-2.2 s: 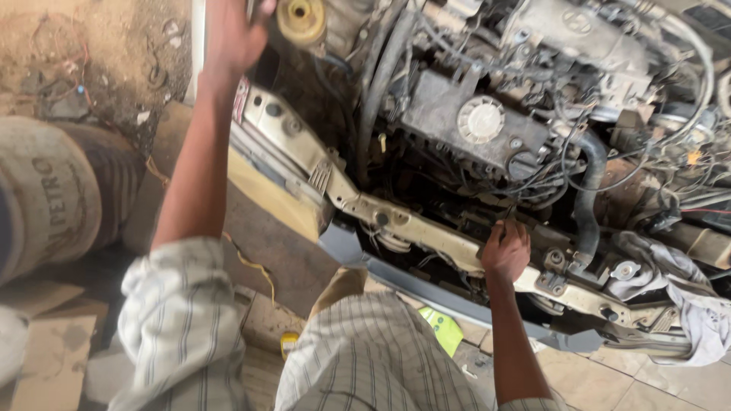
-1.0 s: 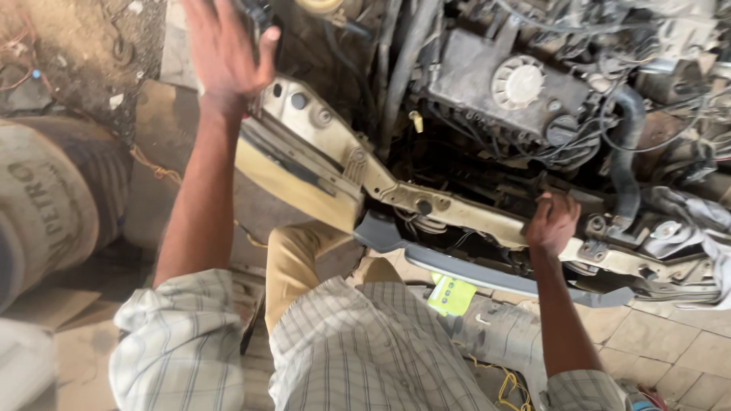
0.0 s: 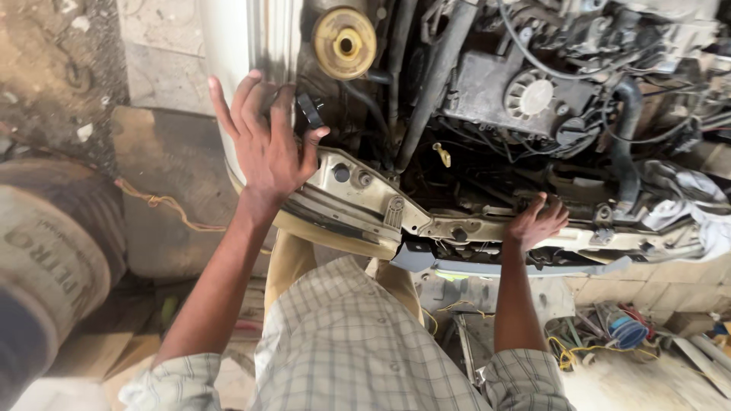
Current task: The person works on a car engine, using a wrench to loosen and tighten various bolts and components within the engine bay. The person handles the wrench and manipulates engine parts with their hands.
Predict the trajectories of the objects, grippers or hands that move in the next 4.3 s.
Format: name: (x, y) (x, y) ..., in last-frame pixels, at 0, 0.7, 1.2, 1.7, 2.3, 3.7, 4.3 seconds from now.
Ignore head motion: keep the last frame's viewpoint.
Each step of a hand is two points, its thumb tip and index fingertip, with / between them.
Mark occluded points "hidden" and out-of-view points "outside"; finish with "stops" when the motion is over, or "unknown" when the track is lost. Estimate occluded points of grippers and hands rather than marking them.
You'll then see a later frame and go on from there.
small black plastic part: (310, 111) (331, 65) hidden hidden (328, 65) hidden (376, 67)
left hand: (317, 120)/(286, 87) (323, 79)/(318, 34) unknown
right hand: (540, 193)/(547, 195) (535, 194)/(531, 198) (542, 165)/(546, 168) (539, 188)/(537, 188) (537, 183)/(533, 182) (553, 188)/(548, 189) (558, 194)/(554, 191)

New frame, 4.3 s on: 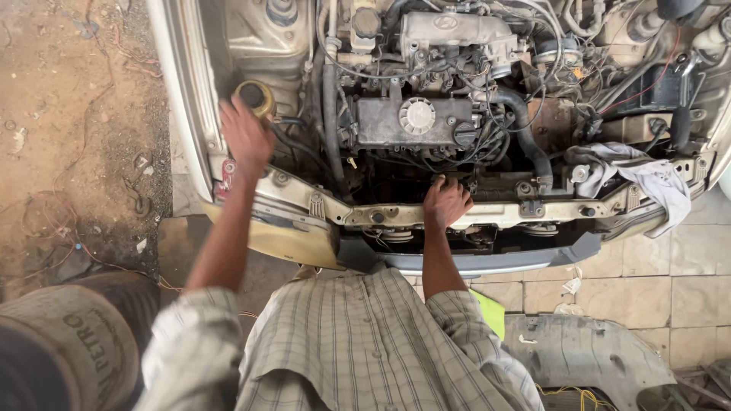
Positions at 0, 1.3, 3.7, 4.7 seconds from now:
chrome ratchet wrench: (686, 82) hidden (492, 89) (420, 164)
left hand: (267, 116)/(234, 98) (336, 235)/(321, 208) (396, 209)/(368, 185) (401, 224)/(374, 202)
right hand: (442, 176)/(449, 180) (421, 210)/(428, 195) (526, 95)/(515, 95) (432, 163)/(429, 155)

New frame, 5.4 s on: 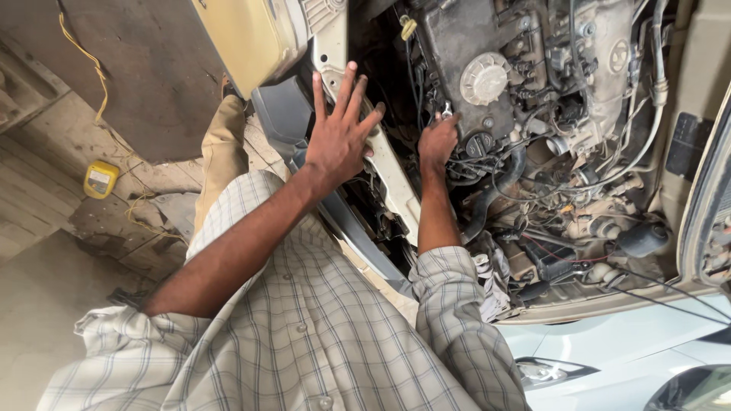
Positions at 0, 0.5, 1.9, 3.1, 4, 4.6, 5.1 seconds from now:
chrome ratchet wrench: (443, 122) (451, 109) (445, 146) (457, 139) (449, 136) (453, 134) (467, 135)
left hand: (368, 155)/(379, 109) (404, 141)/(406, 114) (443, 105)/(430, 101) (449, 96)/(423, 99) (448, 90)/(420, 98) (444, 81)/(423, 87) (440, 85)/(419, 102)
right hand: (438, 116)/(460, 113) (445, 105)/(456, 105) (452, 179)/(451, 178) (469, 169)/(471, 171) (459, 166)/(458, 169) (468, 168)/(471, 169) (491, 157)/(497, 167)

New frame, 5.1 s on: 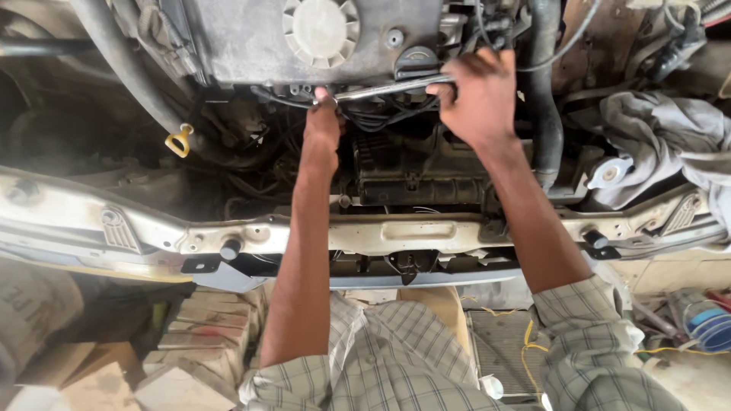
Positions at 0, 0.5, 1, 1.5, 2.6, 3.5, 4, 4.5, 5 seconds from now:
chrome ratchet wrench: (394, 87) (388, 91) (394, 101) (381, 89) (453, 145) (403, 137) (383, 118) (391, 122) (389, 110)
left hand: (321, 88)/(340, 111) (328, 73)/(339, 101) (332, 75)/(340, 104) (326, 71)/(335, 86) (383, 134)/(387, 155) (441, 141)/(438, 137) (421, 120)/(415, 103) (427, 119)/(413, 123) (378, 124)/(348, 138)
right hand: (430, 82)/(450, 80) (437, 106)/(453, 108) (431, 110)/(449, 106) (427, 108)/(442, 100) (489, 157)/(502, 154) (508, 140)/(500, 133) (467, 94)/(459, 95) (458, 103)/(463, 95) (475, 86)/(474, 87)

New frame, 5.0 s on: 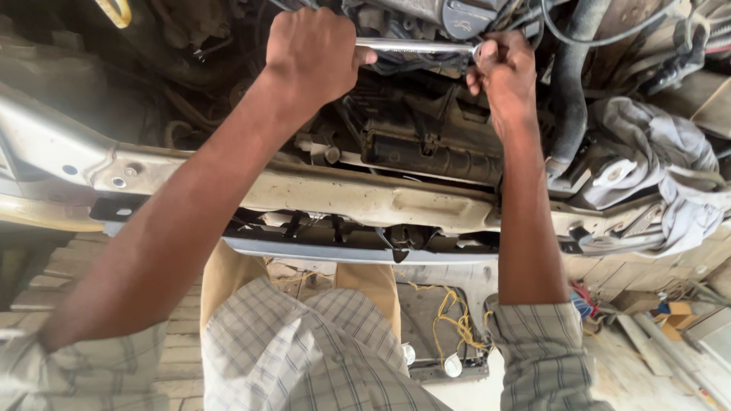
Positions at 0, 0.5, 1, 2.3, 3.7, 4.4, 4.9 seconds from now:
chrome ratchet wrench: (383, 45) (400, 77) (385, 38) (397, 76) (393, 52) (397, 73) (393, 81)
left hand: (369, 59)/(326, 70) (376, 93)/(353, 110) (358, 50)/(338, 48) (345, 101)/(349, 85) (375, 55)/(338, 79) (385, 75)/(355, 93) (384, 56)/(369, 86)
right hand: (487, 38)/(484, 40) (493, 33)/(493, 28) (490, 38)/(485, 43) (494, 34)/(492, 31) (495, 38)/(490, 38) (486, 32)/(483, 28) (486, 44)/(485, 31)

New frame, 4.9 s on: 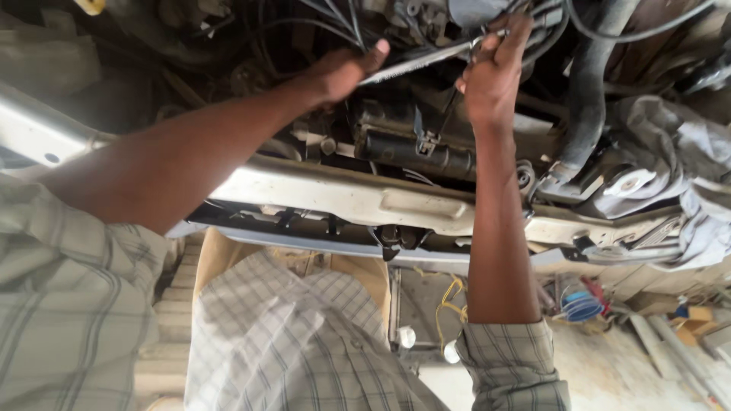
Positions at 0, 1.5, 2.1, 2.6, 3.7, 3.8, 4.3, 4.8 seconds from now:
chrome ratchet wrench: (394, 71) (405, 69) (391, 67) (366, 31) (355, 31) (361, 49) (356, 31) (360, 43)
left hand: (386, 44)/(370, 73) (394, 61)/(383, 73) (362, 85)/(341, 86) (372, 33)/(327, 60) (342, 11)/(306, 32) (340, 35)/(314, 69) (344, 4)/(300, 59) (349, 22)/(324, 74)
right hand: (495, 38)/(496, 24) (494, 38)/(510, 3) (497, 30)/(493, 29) (478, 28)/(485, 17) (473, 31)/(480, 26) (477, 29)/(484, 22) (494, 29)/(490, 26) (491, 32)/(488, 27)

